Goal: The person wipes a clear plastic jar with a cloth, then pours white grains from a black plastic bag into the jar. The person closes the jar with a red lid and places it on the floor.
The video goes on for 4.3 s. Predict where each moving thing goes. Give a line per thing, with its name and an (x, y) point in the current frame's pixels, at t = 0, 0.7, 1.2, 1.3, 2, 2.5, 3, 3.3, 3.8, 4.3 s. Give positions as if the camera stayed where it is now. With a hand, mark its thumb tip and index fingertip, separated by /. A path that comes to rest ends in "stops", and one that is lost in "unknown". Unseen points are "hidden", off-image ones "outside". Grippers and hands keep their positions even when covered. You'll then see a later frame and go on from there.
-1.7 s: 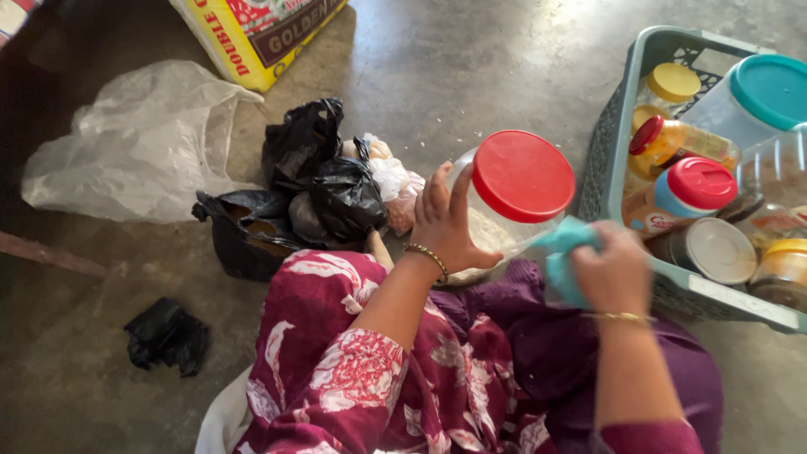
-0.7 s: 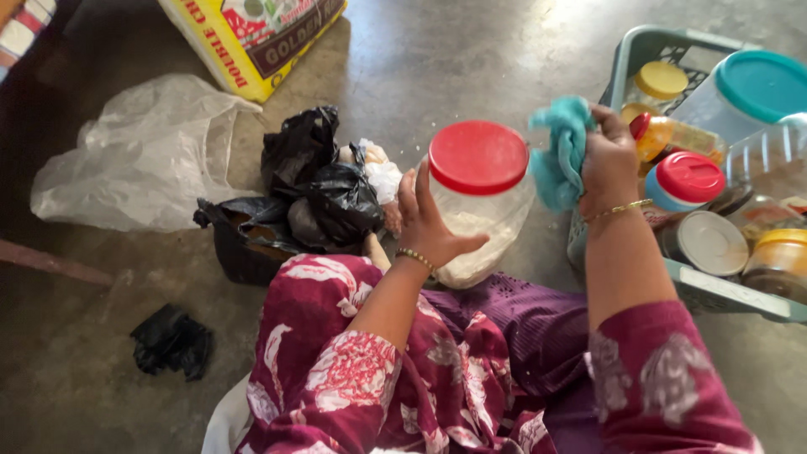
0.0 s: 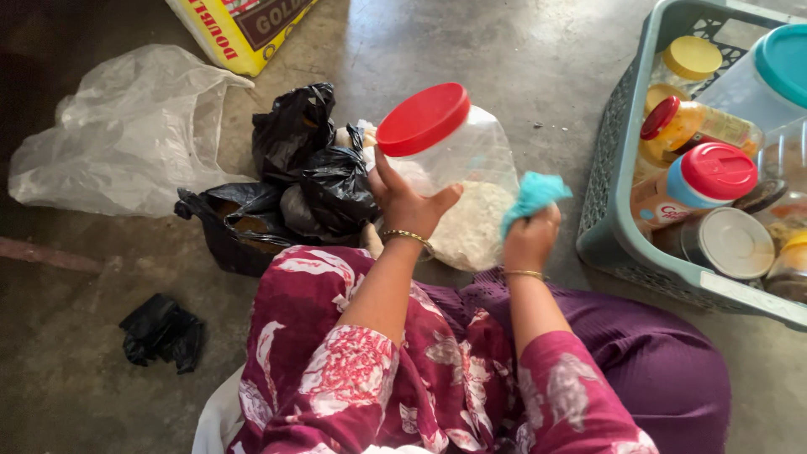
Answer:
large clear plastic jar with red lid: (451, 179) (460, 179) (463, 182) (467, 188) (434, 224) (450, 220) (453, 215) (442, 206) (483, 213) (499, 186)
turquoise cloth: (533, 199) (531, 203) (520, 184) (520, 232) (458, 172) (508, 216) (521, 200) (521, 247) (546, 223) (552, 194)
left hand: (459, 190)/(373, 146) (468, 200)/(382, 145) (471, 203)/(390, 143) (472, 207)/(397, 143) (420, 193)/(346, 158) (448, 205)/(381, 147) (444, 192)/(382, 145) (396, 154)/(361, 162) (483, 223)/(412, 167) (523, 201)/(507, 138)
right hand: (526, 211)/(534, 191) (517, 206)/(532, 187) (528, 174)/(530, 159) (539, 201)/(532, 199) (435, 213)/(447, 174) (503, 211)/(506, 191) (513, 198)/(508, 192) (534, 216)/(513, 212) (543, 217)/(548, 209) (555, 189)/(553, 175)

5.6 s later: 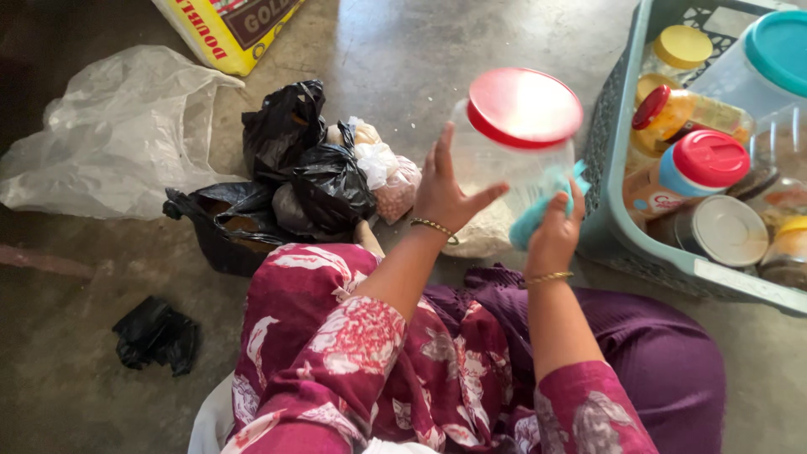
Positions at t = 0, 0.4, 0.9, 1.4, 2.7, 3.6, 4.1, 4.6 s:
large clear plastic jar with red lid: (504, 170) (481, 171) (470, 161) (511, 167) outside outside stops
turquoise cloth: (542, 212) (477, 217) (566, 243) (567, 258) stops
left hand: (503, 191)/(443, 124) (455, 154)/(399, 143) (452, 151)/(393, 140) (484, 222)/(442, 159) outside outside (541, 184)/(546, 158) (529, 182)/(529, 166)
right hand: (564, 194)/(566, 177) (469, 254)/(459, 220) (526, 260)/(562, 234) (497, 230)/(536, 207) outside outside/(783, 452) (765, 297)/(790, 280) (671, 177)/(736, 144)

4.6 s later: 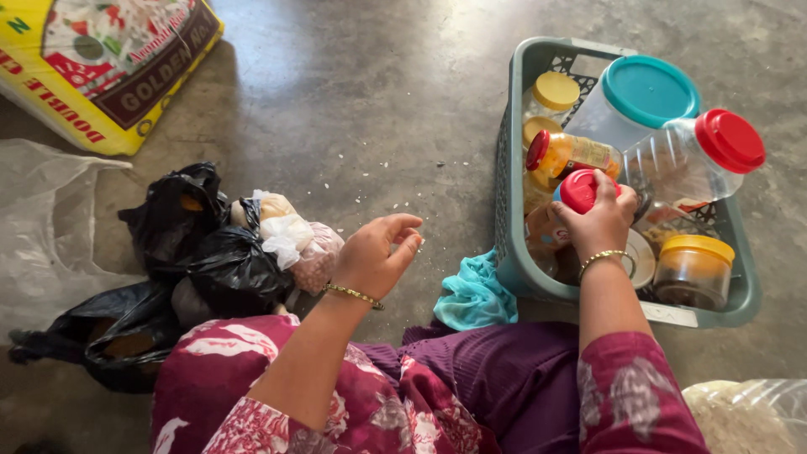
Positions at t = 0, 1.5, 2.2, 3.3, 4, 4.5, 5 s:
turquoise cloth: (475, 295) (475, 295) (475, 295) (462, 289) (458, 286) (464, 276) (441, 308)
small orange and blue labelled jar: (559, 219) (416, 263) (432, 251) (392, 226) (369, 236) stops
small red lid: (584, 190) (473, 281) (496, 261) (425, 242) (425, 242) (441, 227) (458, 245)
left hand: (415, 240)/(415, 222) (438, 296)/(429, 231) (447, 284)/(411, 223) (413, 246)/(360, 204) (443, 267)/(449, 244) (450, 254)/(446, 209) (446, 226)/(455, 224)
right hand: (554, 207)/(599, 172) (454, 307)/(485, 242) (473, 286)/(508, 233) (445, 285)/(460, 256) (460, 281)/(468, 265) (433, 323)/(451, 267) (443, 304)/(451, 291)

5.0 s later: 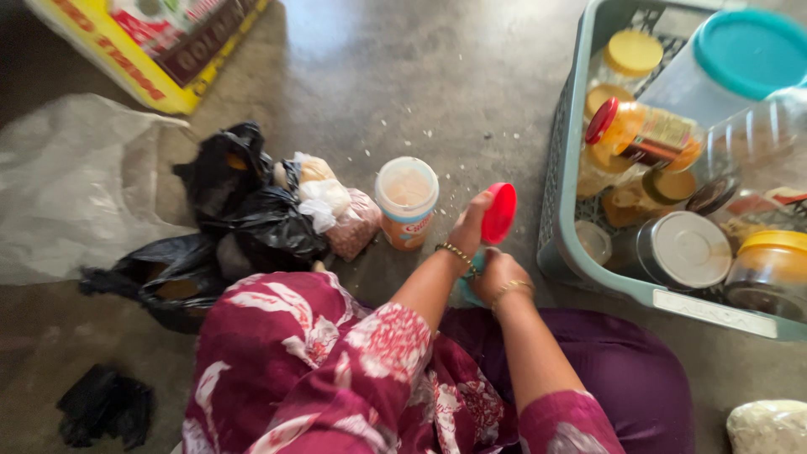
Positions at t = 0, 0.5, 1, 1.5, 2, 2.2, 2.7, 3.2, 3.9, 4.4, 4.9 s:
turquoise cloth: (473, 277) (539, 337) (453, 322) (459, 324) (476, 339) (458, 340) (474, 334) (469, 342) (444, 350) (480, 364) (486, 379)
small red lid: (498, 213) (435, 277) (444, 287) (460, 286) (473, 303) (463, 292) (470, 299) (465, 298) (476, 279) (495, 285) (502, 303)
left hand: (486, 191)/(495, 190) (390, 241)/(413, 208) (429, 250)/(470, 255) (442, 250)/(482, 256) (464, 263)/(499, 264) (446, 255)/(487, 267) (456, 259)/(493, 264) (451, 254)/(485, 257) (443, 255)/(488, 263) (475, 264)/(494, 258) (498, 306)/(508, 259)
right hand: (476, 273)/(484, 260) (546, 301)/(563, 273) (464, 327)/(438, 288) (476, 316)/(449, 283) (501, 319)/(486, 284) (466, 344)/(445, 311) (491, 319)/(476, 288) (491, 314)/(476, 288) (467, 332)/(464, 302) (495, 335)/(490, 312) (507, 330)/(517, 304)

